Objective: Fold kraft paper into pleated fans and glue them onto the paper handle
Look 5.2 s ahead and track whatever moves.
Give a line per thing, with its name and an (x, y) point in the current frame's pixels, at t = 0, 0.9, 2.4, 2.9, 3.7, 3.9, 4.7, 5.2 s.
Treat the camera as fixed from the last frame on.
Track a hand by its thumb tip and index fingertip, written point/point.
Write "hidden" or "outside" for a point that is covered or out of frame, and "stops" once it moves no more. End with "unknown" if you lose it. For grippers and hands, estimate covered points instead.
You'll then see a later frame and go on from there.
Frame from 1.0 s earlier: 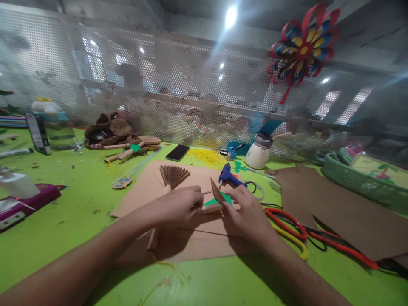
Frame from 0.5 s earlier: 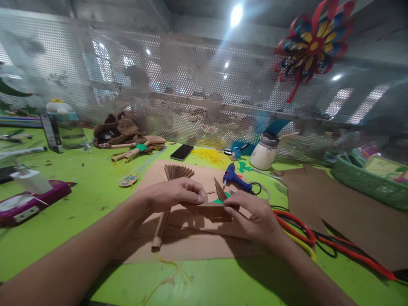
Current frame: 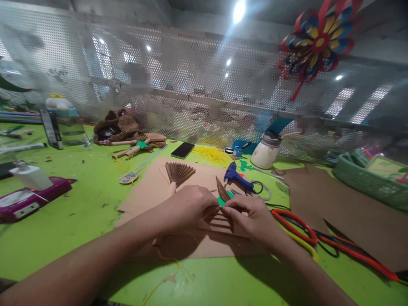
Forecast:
pleated kraft paper strip: (219, 212) (222, 212) (225, 209) (223, 208) (222, 202) (223, 206) stops
left hand: (212, 211)/(209, 218) (222, 219)/(222, 218) (226, 212)/(232, 210) (225, 212)/(230, 217) (226, 203)/(229, 211) unknown
right hand: (225, 208)/(224, 216) (225, 200)/(227, 196) (225, 201)/(226, 193) (224, 200)/(226, 192) (230, 204)/(225, 191) (231, 207)/(226, 204) (229, 205)/(232, 206) (225, 206)/(225, 206)

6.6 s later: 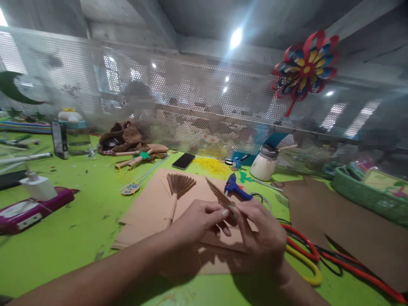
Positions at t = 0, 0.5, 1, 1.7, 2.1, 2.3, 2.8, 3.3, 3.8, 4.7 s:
pleated kraft paper strip: (221, 196) (217, 193) (215, 190) (212, 180) (215, 187) (217, 188) (219, 186) (223, 189) stops
pleated kraft paper strip: (225, 201) (225, 201) (225, 201) (221, 205) (227, 184) (221, 186) (226, 183) (224, 187) stops
left hand: (233, 212)/(235, 225) (228, 208)/(233, 219) (223, 204)/(224, 215) (218, 197)/(219, 207) (222, 205)/(223, 215) (225, 207)/(226, 220) (224, 203)/(229, 213) (228, 205)/(230, 219) (229, 208)/(230, 220) (229, 213)/(227, 221)
right hand: (238, 211)/(233, 210) (228, 218)/(222, 213) (226, 217)/(221, 207) (235, 216)/(235, 222) (226, 208)/(224, 213) (222, 211)/(219, 217) (226, 212)/(219, 212) (228, 213)/(226, 225) stops

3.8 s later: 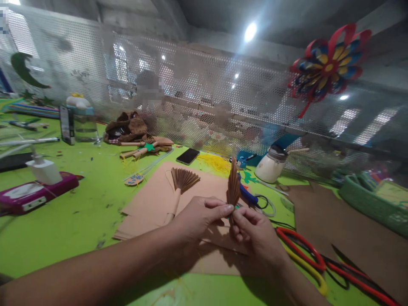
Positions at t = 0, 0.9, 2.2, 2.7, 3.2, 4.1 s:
pleated kraft paper strip: (231, 187) (232, 188) (224, 186) stops
left hand: (236, 208)/(236, 220) (236, 213)/(233, 221) (231, 207)/(229, 214) stops
right hand: (233, 211)/(234, 225) (231, 213)/(232, 226) (229, 220)/(225, 216) (227, 219)/(226, 220) (231, 219)/(225, 219) (230, 218)/(226, 224)

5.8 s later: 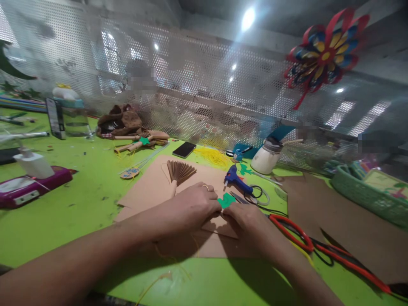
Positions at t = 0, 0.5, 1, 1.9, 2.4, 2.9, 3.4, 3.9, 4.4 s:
pleated kraft paper strip: hidden (216, 207) (217, 209) (219, 212) (217, 205) (214, 191) (218, 182) (217, 190) (219, 193)
scissors with yellow and red handles: (273, 220) (273, 220) (273, 220) (273, 220) (273, 220) (268, 219) (263, 218) (251, 221) (250, 222)
left hand: (219, 215)/(219, 218) (217, 217)/(220, 201) (222, 218)/(224, 218) (215, 215)/(219, 217) (215, 206)/(218, 212) (219, 194)/(224, 195) (221, 185)/(223, 197) (224, 195)/(230, 197) (225, 196)/(231, 200)
right hand: (229, 222)/(226, 225) (232, 218)/(229, 223) (232, 222)/(230, 226) (228, 217)/(227, 224) (245, 204)/(240, 202) unknown

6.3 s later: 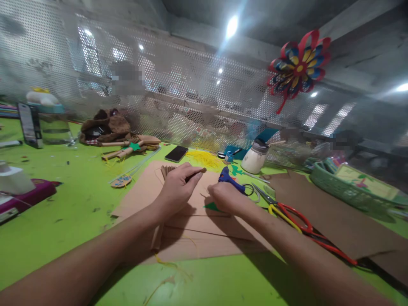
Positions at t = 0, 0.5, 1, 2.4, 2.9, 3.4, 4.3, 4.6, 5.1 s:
pleated kraft paper strip: (198, 173) (213, 192) (218, 220) (221, 198) stops
paper handle with pleated fan: (158, 228) (158, 228) (158, 228) (158, 228) (166, 208) (166, 208) (168, 194) (188, 186) (211, 184)
left hand: (202, 174)/(207, 172) (217, 196)/(223, 195) (226, 233)/(227, 225) (179, 163)/(176, 168) (187, 169)/(185, 173) (179, 176)/(164, 182) (174, 191)/(165, 203) (199, 177)/(194, 182) (221, 176)/(215, 180)

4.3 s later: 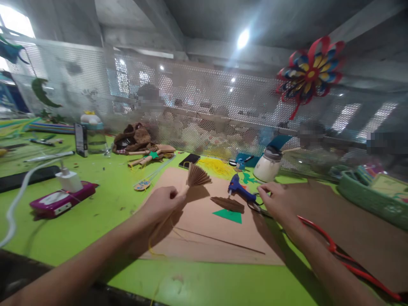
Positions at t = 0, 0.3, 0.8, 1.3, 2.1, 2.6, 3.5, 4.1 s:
paper handle with pleated fan: (180, 197) (197, 188) (221, 187) (220, 189) (218, 189) (221, 190) stops
left hand: (186, 195)/(178, 205) (207, 182)/(203, 187) (227, 182)/(222, 185) (213, 175)/(219, 181) (227, 194)/(223, 188) (228, 194)/(226, 193) (228, 195)/(226, 203) (228, 194)/(225, 203)
right hand: (260, 188)/(258, 193) (248, 190)/(245, 195) (213, 217)/(208, 215) (213, 218)/(209, 221) (211, 221)/(205, 224) (212, 223)/(206, 225) (211, 218)/(206, 223) (207, 230)/(206, 226)

